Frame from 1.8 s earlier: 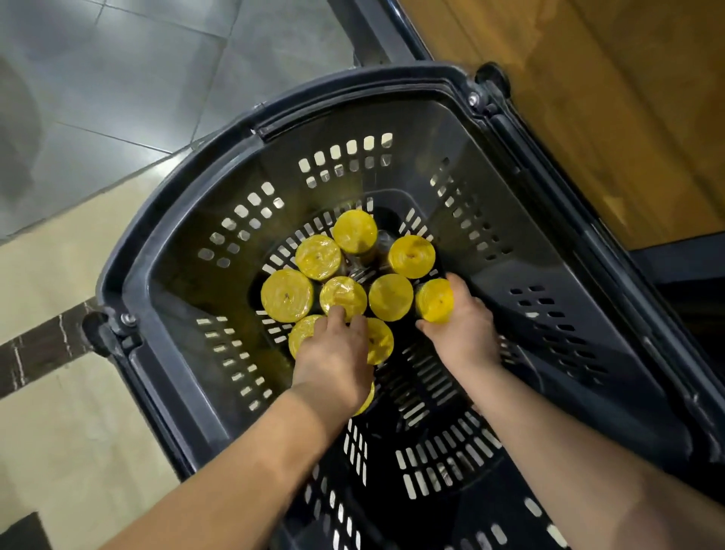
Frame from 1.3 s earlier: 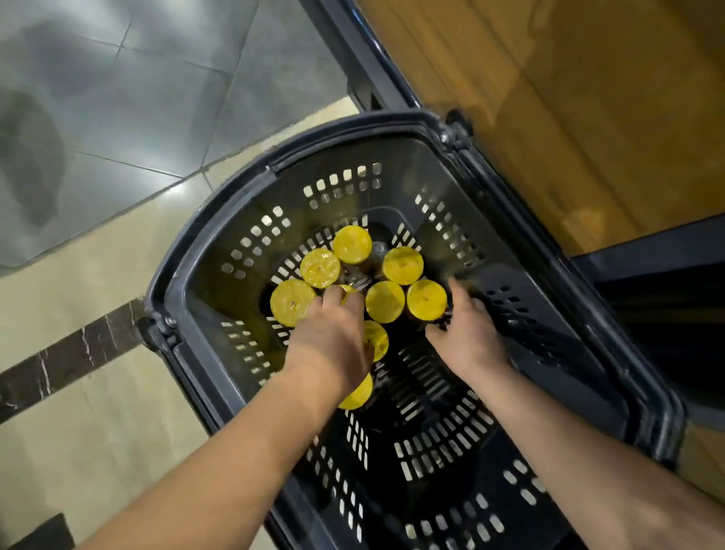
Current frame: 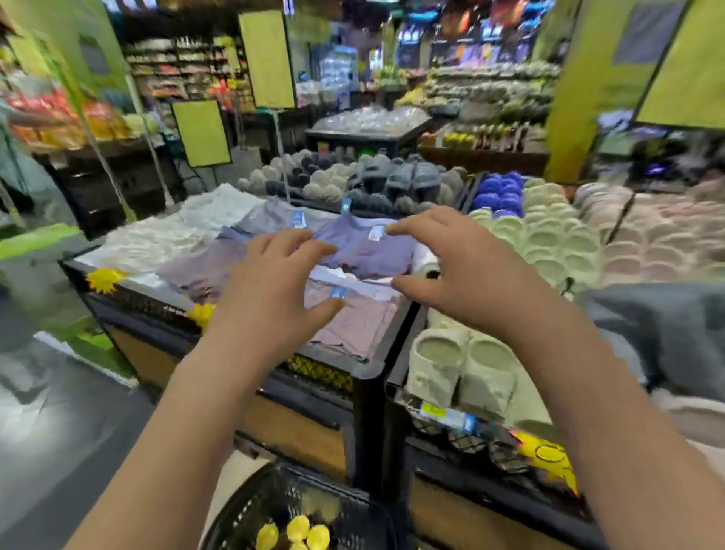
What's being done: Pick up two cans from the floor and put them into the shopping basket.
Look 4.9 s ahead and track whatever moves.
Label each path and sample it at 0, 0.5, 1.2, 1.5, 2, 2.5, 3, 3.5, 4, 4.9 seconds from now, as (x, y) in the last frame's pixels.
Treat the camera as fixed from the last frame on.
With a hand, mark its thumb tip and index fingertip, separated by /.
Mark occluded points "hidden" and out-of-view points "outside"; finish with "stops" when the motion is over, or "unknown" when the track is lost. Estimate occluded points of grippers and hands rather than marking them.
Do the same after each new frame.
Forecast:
left hand: (339, 301)/(331, 248) (612, 313)/(613, 217) unknown
right hand: (395, 280)/(389, 231) (708, 318)/outside unknown

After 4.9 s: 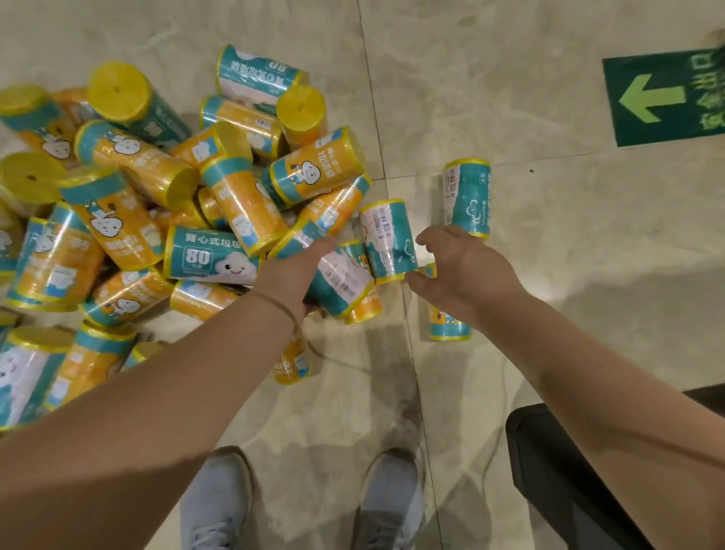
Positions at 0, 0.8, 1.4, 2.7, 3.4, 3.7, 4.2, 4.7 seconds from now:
teal can with yellow top: (328, 272) (277, 225) hidden hidden hidden hidden hidden hidden
left hand: (339, 237)/(318, 254) (309, 257)/(267, 188) unknown
right hand: (408, 273)/(422, 243) (376, 228)/(408, 215) unknown

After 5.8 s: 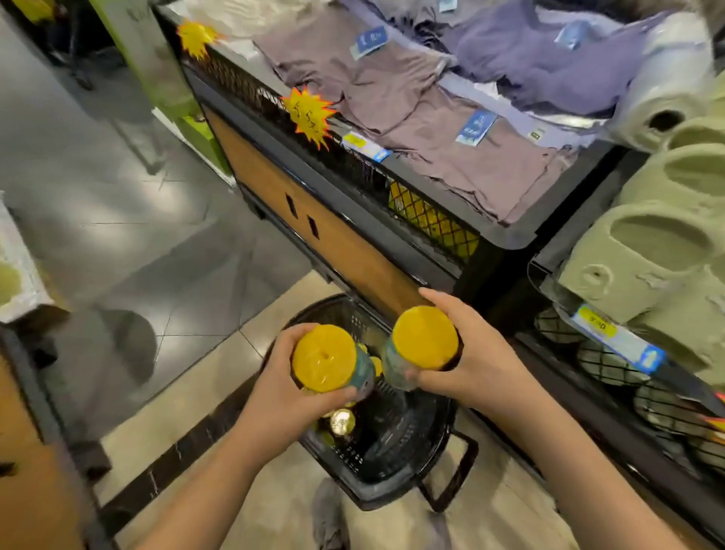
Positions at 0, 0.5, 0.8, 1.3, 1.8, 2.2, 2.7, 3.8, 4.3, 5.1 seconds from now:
teal can with yellow top: (332, 363) (360, 375) (367, 385) (373, 391) stops
teal can with yellow top: (419, 346) (398, 365) (395, 381) (400, 394) (397, 389) stops
left hand: (362, 395)/(324, 328) (375, 393)/(355, 359) (375, 400)/(363, 367) (370, 403)/(372, 375) (363, 400)/(368, 377) (354, 404)/(358, 379) (362, 405)/(357, 382) (470, 227)/(451, 171) (690, 250)/(719, 171) outside
right hand: (401, 375)/(419, 293) (395, 385)/(398, 347) (394, 397)/(395, 366) (397, 408)/(402, 381) (396, 402)/(403, 374) (388, 400)/(395, 374) (391, 396)/(388, 373) (517, 211)/(527, 164) outside unknown

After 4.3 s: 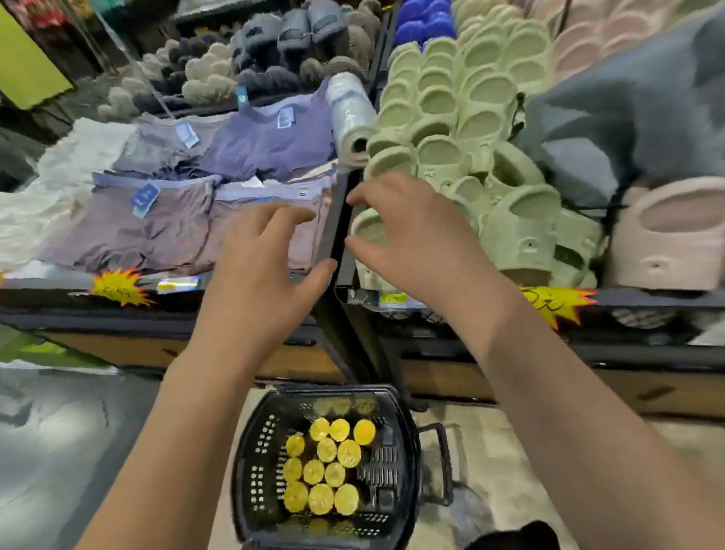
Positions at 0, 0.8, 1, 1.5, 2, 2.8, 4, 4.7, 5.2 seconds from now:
left hand: (328, 264)/(310, 217) outside outside outside outside outside outside outside outside
right hand: (351, 238)/(353, 203) outside outside outside outside outside outside outside outside

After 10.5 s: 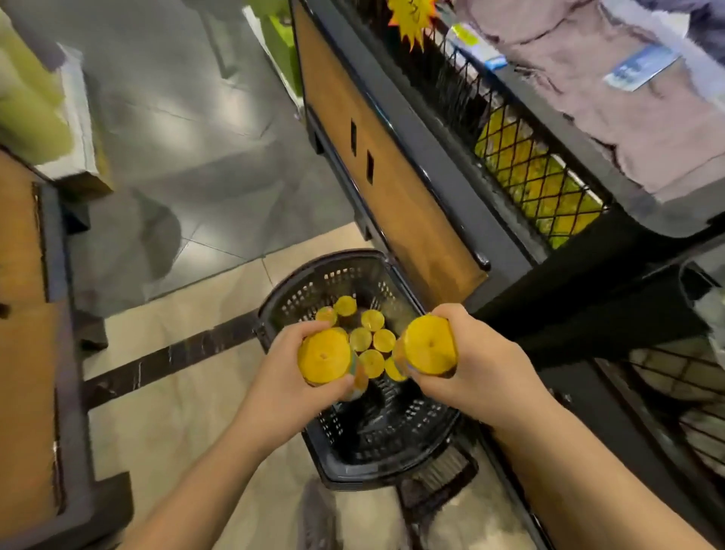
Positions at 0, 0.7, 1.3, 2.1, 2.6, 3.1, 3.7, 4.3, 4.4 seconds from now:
orange can with yellow top: (331, 361) (352, 400) (354, 412) (358, 426) (352, 423) stops
orange can with yellow top: (426, 346) (386, 377) (384, 391) (375, 389) (358, 394) stops
left hand: (355, 382)/(332, 326) (364, 417)/(351, 380) (351, 420)/(353, 392) (350, 417)/(347, 400) (331, 406)/(338, 389) (349, 382)/(345, 357) (397, 339)/(399, 273) unknown
right hand: (409, 376)/(429, 326) (384, 394)/(389, 360) (384, 407)/(387, 375) (383, 403)/(380, 376) (367, 402)/(364, 379) (370, 372)/(371, 347) (456, 345)/(463, 282) unknown

